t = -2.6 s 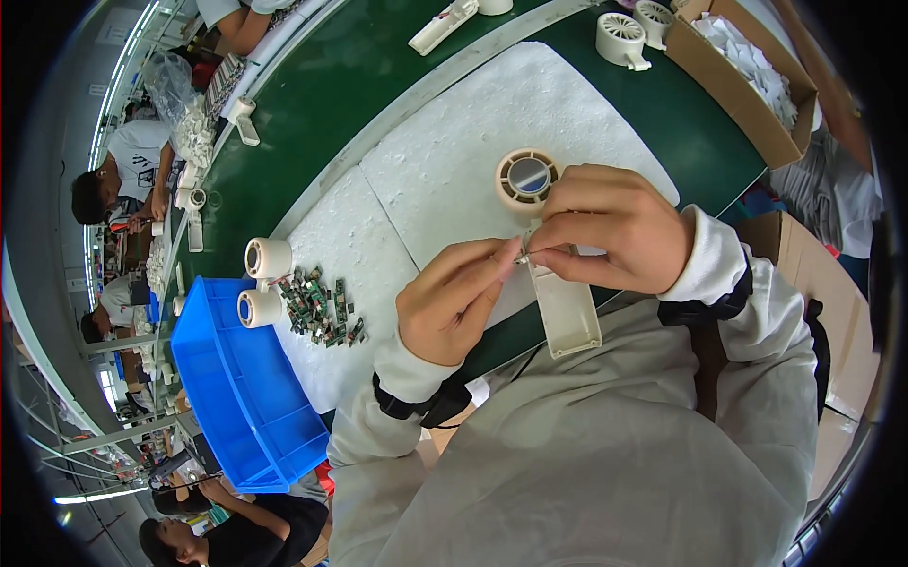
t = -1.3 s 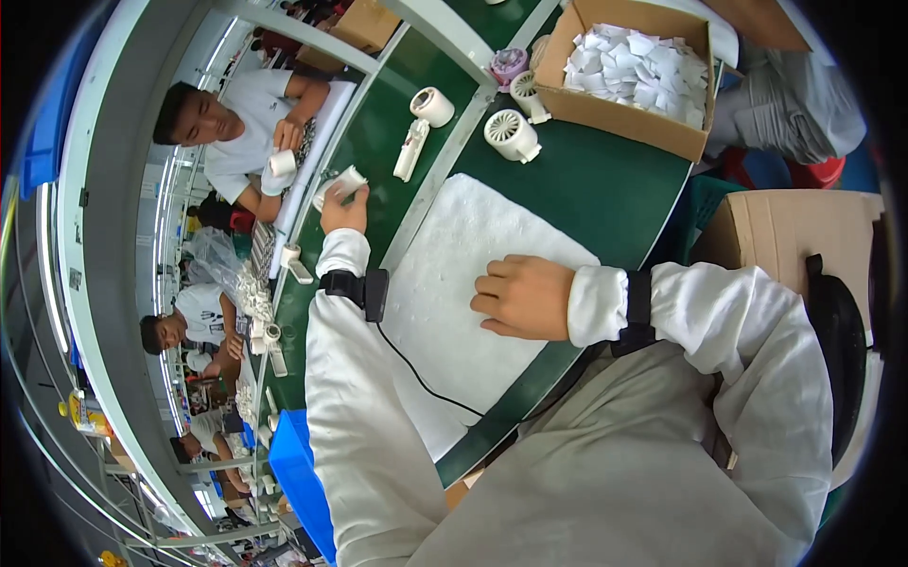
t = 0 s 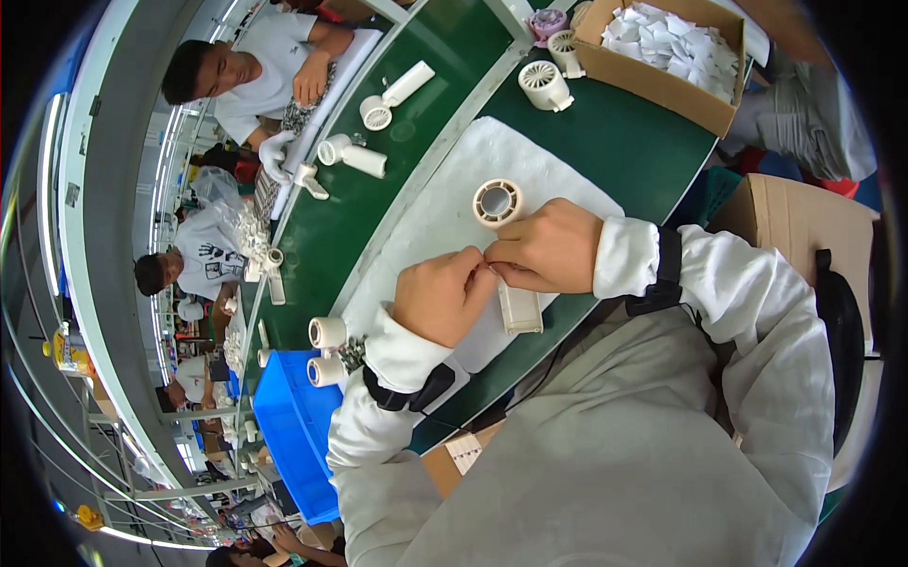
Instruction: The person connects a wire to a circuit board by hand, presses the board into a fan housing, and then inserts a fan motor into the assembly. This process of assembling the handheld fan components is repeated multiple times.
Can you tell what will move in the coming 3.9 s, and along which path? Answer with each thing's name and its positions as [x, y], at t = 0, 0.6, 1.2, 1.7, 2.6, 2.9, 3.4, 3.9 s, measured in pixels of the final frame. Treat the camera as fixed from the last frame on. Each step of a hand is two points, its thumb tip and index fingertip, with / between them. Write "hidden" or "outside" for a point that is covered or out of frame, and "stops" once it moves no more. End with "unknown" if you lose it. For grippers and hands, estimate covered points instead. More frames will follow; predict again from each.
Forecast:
cream fan housing: [508, 248] [522, 256] [532, 255] stops
small green circuit board: hidden hidden hidden [376, 389] [439, 305] [490, 278] [509, 277] [512, 279]
left hand: [492, 270]/[480, 271] [458, 278]/[452, 280] [398, 391]/[383, 365] [388, 381]/[383, 367] [433, 326]/[431, 307] [476, 282]/[483, 262] [501, 288]/[505, 262] [502, 290]/[510, 266]
right hand: [506, 271]/[503, 258] [526, 282]/[527, 271] [532, 272]/[525, 265] [532, 279]/[524, 271] [532, 272]/[522, 264] [533, 275]/[522, 267] stops

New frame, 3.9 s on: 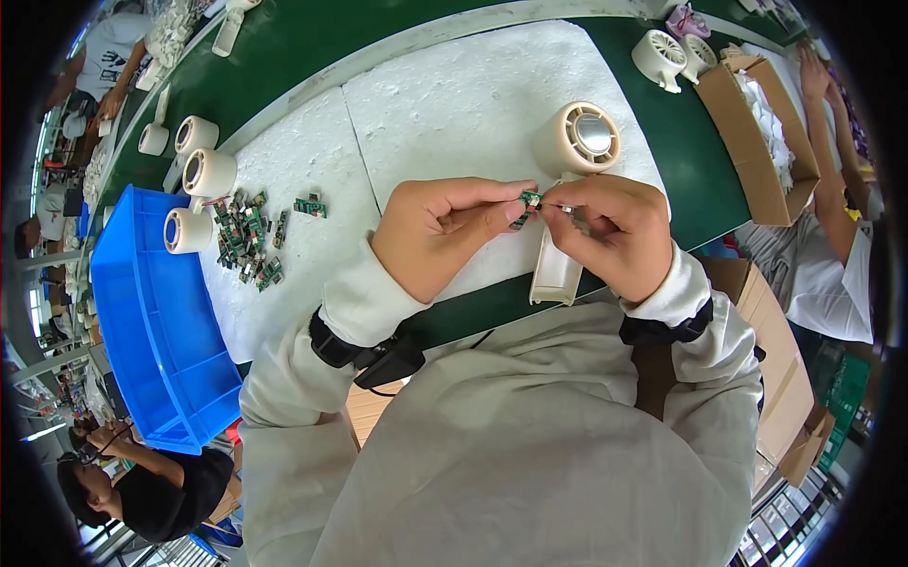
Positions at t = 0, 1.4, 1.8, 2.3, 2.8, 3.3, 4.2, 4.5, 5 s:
left hand: [511, 213]/[528, 188] [512, 219]/[531, 191] [510, 211]/[527, 186] [515, 221]/[533, 197] [512, 223]/[535, 196] [511, 218]/[538, 191] [507, 220]/[527, 183] [506, 229]/[530, 198] [509, 220]/[530, 157]
right hand: [555, 223]/[552, 205] [555, 228]/[549, 205] [559, 238]/[543, 217] [557, 251]/[548, 237] [563, 222]/[560, 208] [570, 216]/[567, 205] [562, 217]/[559, 205] [560, 223]/[560, 211] [551, 217]/[556, 200]

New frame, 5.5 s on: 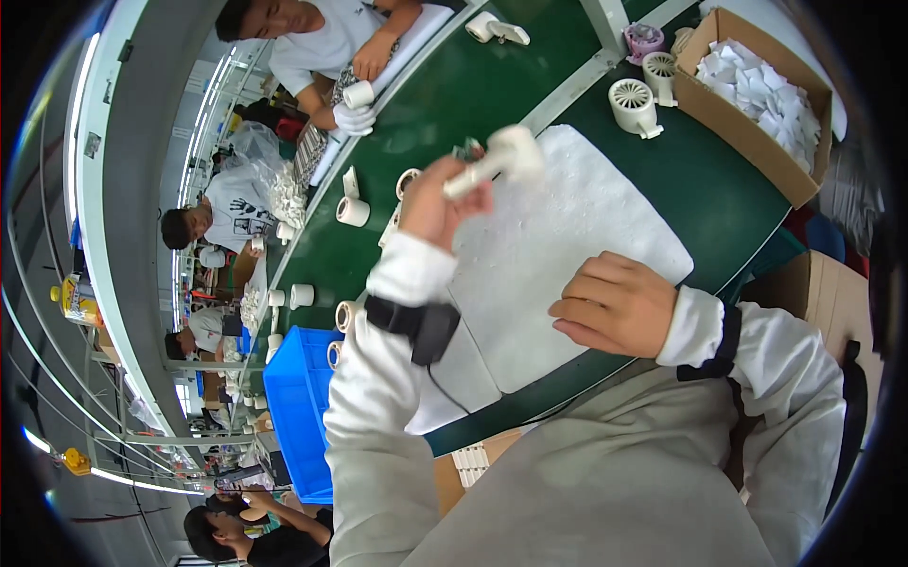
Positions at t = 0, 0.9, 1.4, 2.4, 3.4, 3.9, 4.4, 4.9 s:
cream fan housing: [402, 201] [422, 184] [551, 261] [574, 302] [588, 296] [585, 298] [590, 296] [593, 298]
small green circuit board: hidden hidden hidden hidden hidden [527, 303] [541, 298] [546, 299]
left hand: [454, 159]/[479, 163] [433, 213]/[407, 213] [548, 301]/[523, 289] [552, 335]/[534, 340] [410, 375]/[406, 354] [534, 311]/[534, 293] [537, 302]/[526, 275] [546, 315]/[545, 286]
right hand: [568, 320]/[564, 307] [570, 323]/[563, 305] [566, 285]/[548, 253] [581, 331]/[582, 317] [589, 319]/[576, 314] [580, 324]/[568, 316] [587, 326]/[572, 317] [584, 330]/[578, 317]

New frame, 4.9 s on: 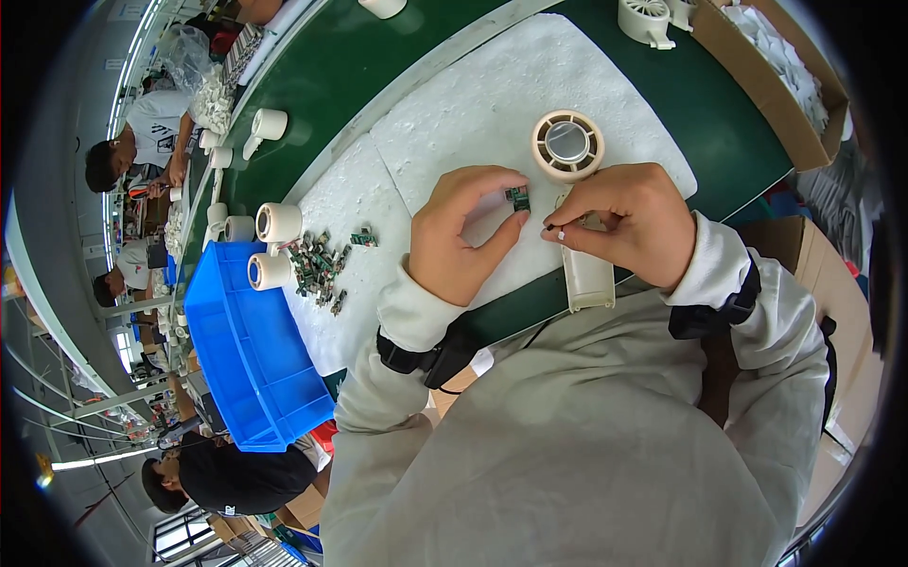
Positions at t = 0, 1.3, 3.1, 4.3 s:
cream fan housing: [579, 203] [584, 195] [587, 194] [579, 181]
small green circuit board: [518, 198] [530, 211] [547, 213] [544, 196]
left hand: [516, 218]/[520, 182] [522, 233]/[528, 190] [530, 225]/[542, 196] [527, 211]/[540, 178]
right hand: [565, 240]/[559, 224] [569, 223]/[559, 208] [570, 228]/[568, 213] [578, 203]/[566, 183]

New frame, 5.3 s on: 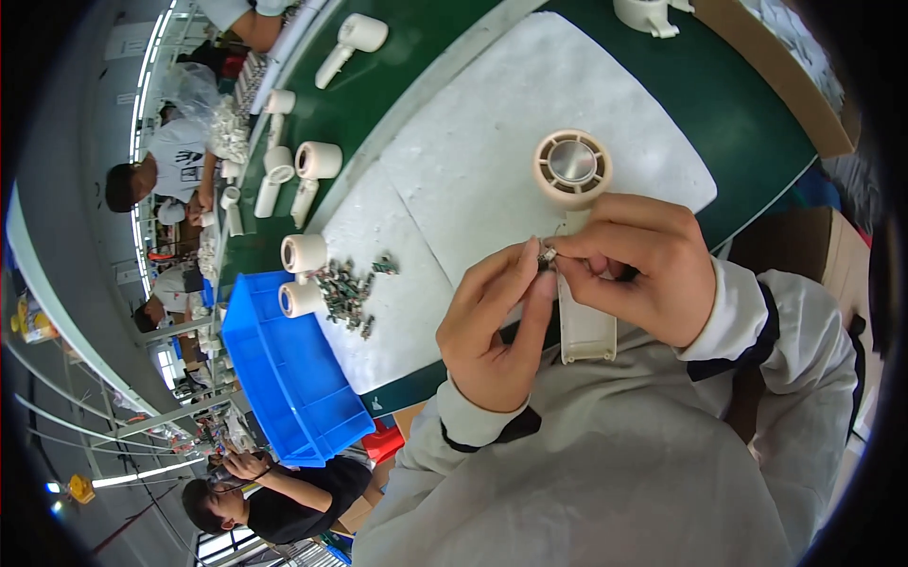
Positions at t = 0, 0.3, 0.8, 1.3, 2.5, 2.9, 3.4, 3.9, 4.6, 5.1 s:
cream fan housing: [580, 235] [532, 220] outside outside hidden hidden hidden hidden hidden hidden
cream fan housing: [350, 45] [350, 45] [350, 45] [376, 23] [560, 214] [565, 241] [577, 237] [580, 233] [586, 201] [585, 219]
small green circuit board: [546, 255] [488, 216] hidden hidden hidden hidden hidden hidden hidden hidden
small green circuit board: hidden hidden hidden hidden hidden hidden hidden [455, 256] [533, 215] [546, 227]
left hand: [541, 289]/[532, 236] [510, 271]/[488, 187] [401, 4]/[403, 6] [381, 55]/[349, 33] [539, 240]/[515, 239] [529, 269]/[508, 269] [406, 255]/[393, 231] [444, 248]/[444, 227] [528, 232]/[533, 192] [532, 243]/[541, 207]
right hand: [578, 266]/[560, 245] [562, 260]/[545, 193] [549, 256]/[543, 209] [547, 243]/[548, 213] [554, 236]/[537, 214] [562, 265]/[557, 244] [576, 270]/[577, 253] [569, 263]/[570, 249] [570, 228]/[573, 213] [571, 236]/[570, 221]

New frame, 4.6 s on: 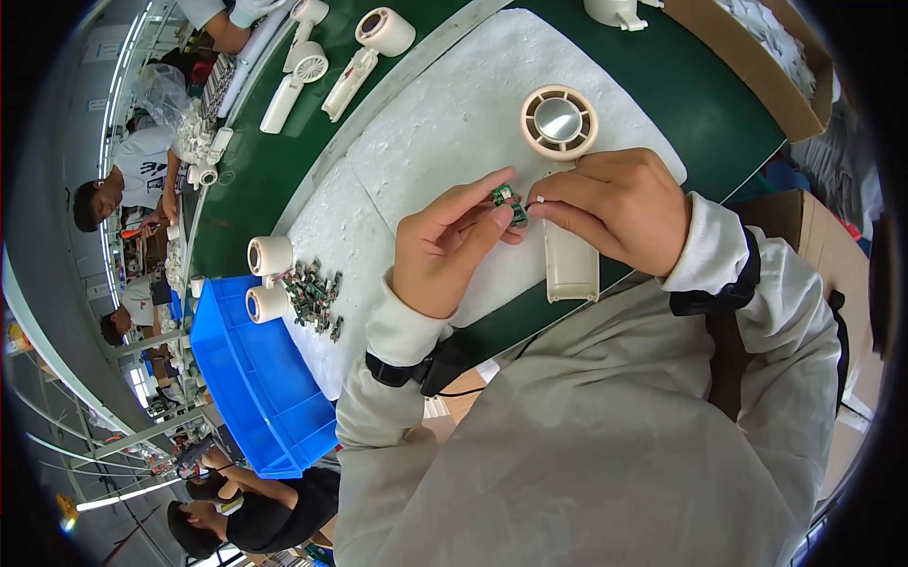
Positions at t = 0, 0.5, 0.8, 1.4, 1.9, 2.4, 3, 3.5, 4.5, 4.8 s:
cream fan housing: [565, 186] [568, 200] [572, 200] [572, 208] [572, 208] [570, 208] [544, 192] [552, 193] stops
small green circuit board: [509, 204] [523, 214] [524, 216] [526, 222] [532, 227] [539, 233] [516, 202] [530, 207] [532, 226] [527, 225]
left hand: [504, 221]/[508, 181] [510, 232]/[518, 195] [508, 234]/[519, 194] [513, 239]/[527, 197] [515, 244]/[531, 204] [520, 248]/[537, 216] [502, 207]/[514, 175] [512, 222]/[527, 189] [509, 241]/[528, 213] [503, 243]/[524, 215]
right hand: [547, 216]/[550, 201] [550, 222]/[548, 207] [553, 223]/[553, 209] [552, 231]/[547, 212] [553, 234]/[549, 213] [558, 234]/[562, 210] [558, 233]/[542, 216] [563, 216]/[560, 201] [560, 229]/[565, 213] [559, 233]/[559, 213]

